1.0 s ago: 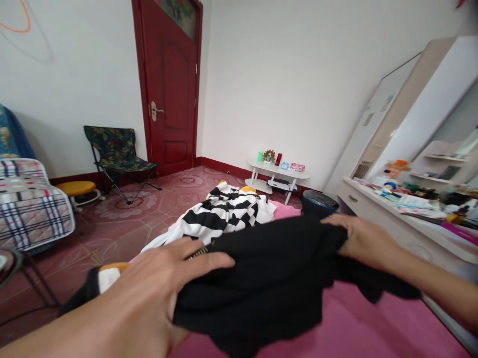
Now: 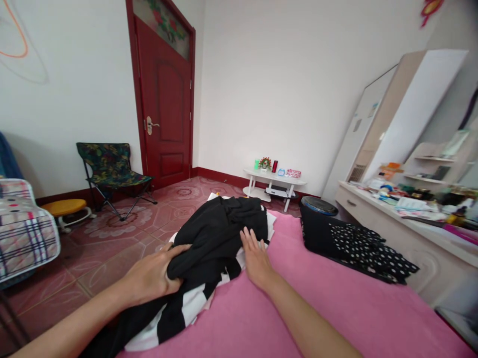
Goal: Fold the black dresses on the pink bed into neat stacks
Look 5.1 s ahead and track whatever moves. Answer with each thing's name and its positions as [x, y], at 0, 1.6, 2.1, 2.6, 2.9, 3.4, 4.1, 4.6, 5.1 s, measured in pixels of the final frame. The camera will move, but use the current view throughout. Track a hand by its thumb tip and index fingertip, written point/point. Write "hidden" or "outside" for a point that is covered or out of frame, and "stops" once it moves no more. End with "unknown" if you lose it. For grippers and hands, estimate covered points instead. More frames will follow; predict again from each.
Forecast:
black dress with orange panel and gold trim: [205, 244] [204, 280] [204, 280] [204, 280] [200, 256] [199, 260] [185, 251] stops
right hand: [250, 256]/[242, 234] [277, 294]/[273, 280] [277, 294]/[276, 274] [284, 294]/[287, 262] [282, 295]/[277, 276] [283, 296]/[276, 280] [310, 280]/[310, 269] [361, 254]/[363, 244] [392, 261]/[391, 261]

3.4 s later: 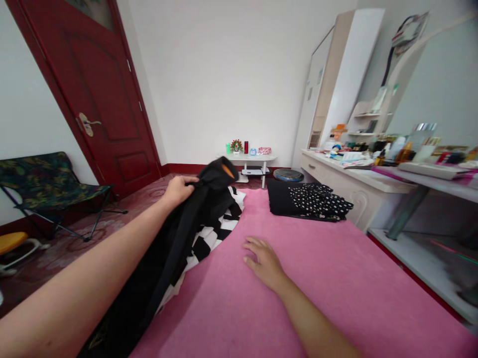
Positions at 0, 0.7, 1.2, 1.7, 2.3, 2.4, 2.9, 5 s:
black dress with orange panel and gold trim: [161, 254] [146, 249] stops
black polka-dot dress: [308, 199] [308, 199] [301, 198] [300, 198] [245, 275] [240, 286] [260, 262] outside
left hand: [194, 190]/[201, 183] [255, 232]/[253, 222] [258, 240]/[256, 229] [258, 241]/[255, 230] [193, 237]/[201, 221] [186, 250]/[197, 231] [248, 296]/[238, 246] [207, 324]/[212, 322]
right hand: [248, 259]/[242, 247] [270, 238]/[271, 229] [311, 205]/[312, 196] [331, 204]/[331, 204] [305, 224]/[285, 215] [322, 221]/[312, 215] [311, 252]/[289, 237] [360, 317]/[338, 272]

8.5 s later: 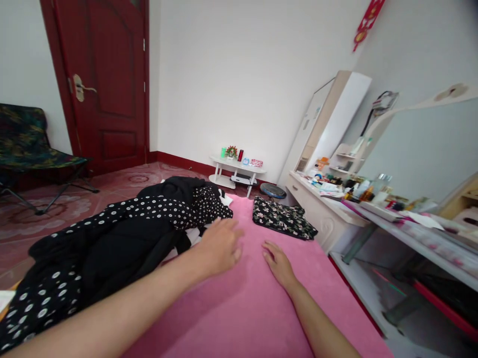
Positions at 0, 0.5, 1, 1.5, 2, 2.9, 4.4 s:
black floral dress: [282, 218] [282, 218] [280, 216] [252, 260] [255, 295] [239, 256] [247, 262]
left hand: [240, 248]/[245, 235] [248, 260]/[246, 246] [248, 259]/[246, 245] [226, 235]/[230, 229] [252, 268]/[253, 268] [232, 256]/[236, 240] [228, 221]/[231, 217]
right hand: [266, 253]/[262, 245] [294, 237]/[291, 230] [295, 233]/[295, 236] [226, 292]/[232, 301] [308, 265]/[307, 260] [273, 268]/[274, 250] [304, 248]/[306, 250]

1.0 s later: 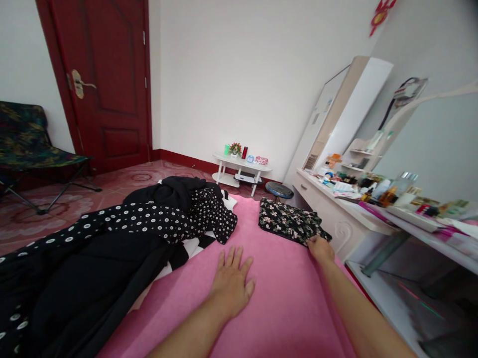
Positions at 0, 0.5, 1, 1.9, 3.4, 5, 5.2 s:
black floral dress: [291, 222] [265, 301] [267, 342] [246, 279] [258, 305] hidden outside
left hand: [255, 279]/[252, 258] [229, 249]/[234, 241] [262, 299]/[264, 296] [237, 277]/[241, 255] [231, 237]/[235, 233] unknown
right hand: [308, 242]/[309, 245] [230, 338]/[236, 351] [331, 289]/[329, 281] [286, 292]/[287, 268] [332, 276]/[334, 277] unknown

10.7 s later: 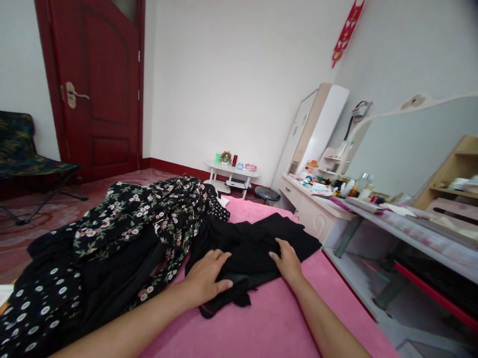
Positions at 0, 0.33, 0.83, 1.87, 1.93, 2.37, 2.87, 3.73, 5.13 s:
plain black long-sleeved dress: [248, 254] [244, 254] [282, 284] [247, 304] [245, 304] [248, 308] [249, 304] [254, 298] [279, 291]
left hand: [229, 276]/[233, 253] [242, 311]/[257, 300] [180, 353]/[227, 329] [228, 253]/[237, 252] [229, 254]/[236, 253] [229, 254]/[238, 251] [216, 240]/[220, 235] [220, 223]/[212, 229] [212, 325]/[250, 324]
right hand: [273, 251]/[275, 237] [274, 248]/[273, 246] [375, 242]/[384, 244] [276, 263]/[274, 252] [275, 263]/[274, 252] [278, 264]/[276, 255] [328, 263]/[330, 267] [301, 250]/[304, 246] [316, 328]/[304, 293]

